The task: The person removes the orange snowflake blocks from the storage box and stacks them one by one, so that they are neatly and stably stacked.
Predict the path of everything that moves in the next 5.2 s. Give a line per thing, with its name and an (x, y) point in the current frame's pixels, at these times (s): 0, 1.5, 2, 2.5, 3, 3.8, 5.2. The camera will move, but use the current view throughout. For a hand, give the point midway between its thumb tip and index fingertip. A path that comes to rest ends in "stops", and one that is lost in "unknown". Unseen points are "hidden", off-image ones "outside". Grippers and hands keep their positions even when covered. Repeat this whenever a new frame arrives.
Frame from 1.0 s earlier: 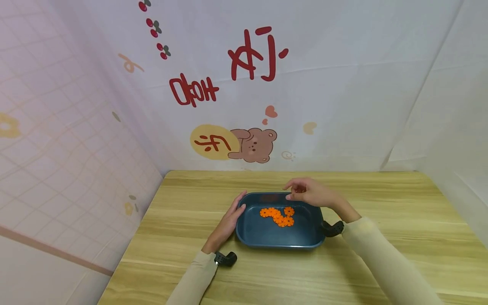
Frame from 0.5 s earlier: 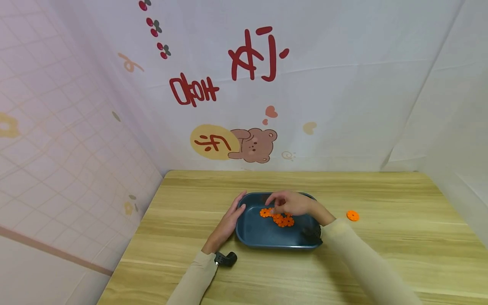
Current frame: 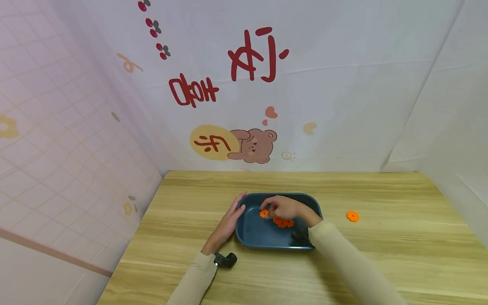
orange snowflake block: (264, 213) (266, 222) (269, 221) (272, 215) (276, 208) (288, 204) (343, 203)
right hand: (263, 216) (266, 222) (268, 221) (269, 215) (276, 209) (287, 208) (344, 207)

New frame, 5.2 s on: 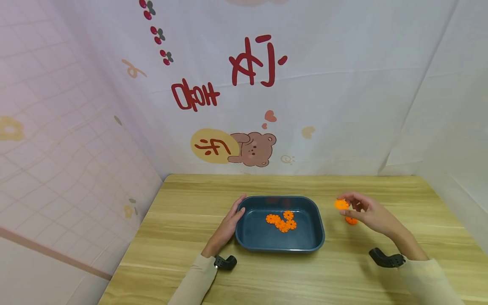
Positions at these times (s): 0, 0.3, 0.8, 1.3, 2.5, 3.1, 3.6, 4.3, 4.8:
orange snowflake block: (342, 204) (354, 210) (358, 217) (354, 217) stops
right hand: (342, 208) (354, 213) (358, 219) (355, 219) (352, 220) (352, 220) (352, 219) (353, 213) (347, 204)

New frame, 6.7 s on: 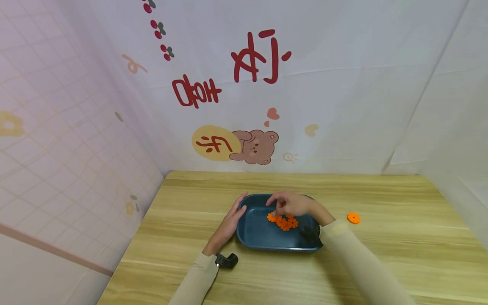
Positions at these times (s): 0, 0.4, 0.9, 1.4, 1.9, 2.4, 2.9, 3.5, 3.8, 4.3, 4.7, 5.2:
orange snowflake block: (272, 217) (272, 217) (273, 218) (273, 219) (274, 222) (274, 224) (276, 220) (283, 210) (287, 207) (290, 206) (295, 204) (310, 201)
right hand: (270, 212) (271, 220) (273, 220) (273, 222) (274, 223) (275, 224) (277, 219) (282, 208) (285, 207) (288, 210) (294, 208) (310, 206)

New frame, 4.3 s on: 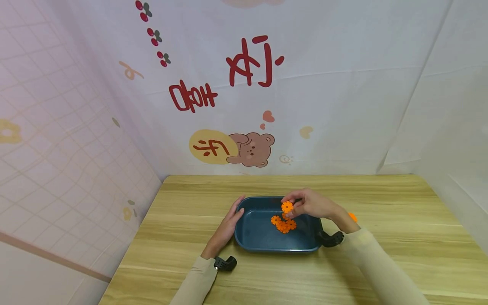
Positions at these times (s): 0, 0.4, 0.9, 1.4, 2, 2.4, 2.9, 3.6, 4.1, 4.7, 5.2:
orange snowflake block: (287, 207) (292, 204) (306, 201) (330, 202) (346, 206) (350, 209) (351, 212) stops
right hand: (285, 210) (290, 208) (306, 206) (330, 206) (347, 210) (351, 213) (352, 215) stops

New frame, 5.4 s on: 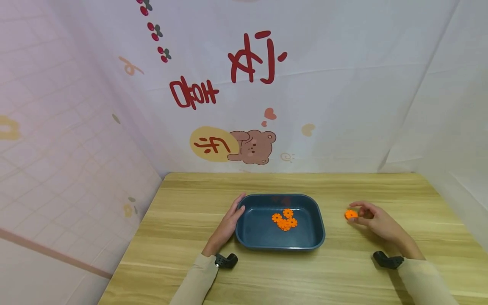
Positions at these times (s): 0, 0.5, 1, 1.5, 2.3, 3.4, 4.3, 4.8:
right hand: (353, 215) (344, 204) (329, 198) (305, 195) (276, 212) (277, 221) (277, 224) (278, 227)

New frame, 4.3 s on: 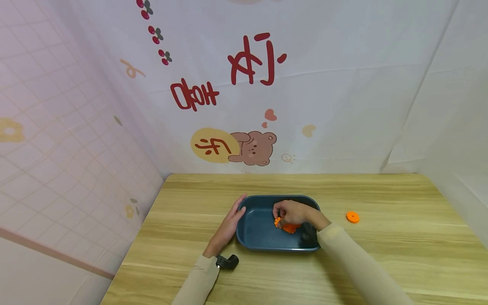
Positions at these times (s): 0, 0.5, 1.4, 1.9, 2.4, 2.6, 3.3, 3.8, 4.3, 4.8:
orange snowflake block: (278, 223) (279, 226) (286, 211) (292, 206) (302, 204) (308, 202) (337, 201) (349, 206) (354, 211) (354, 212)
right hand: (278, 225) (278, 228) (284, 211) (290, 209) (300, 208) (307, 207) (337, 205) (349, 209) (353, 214) (354, 216)

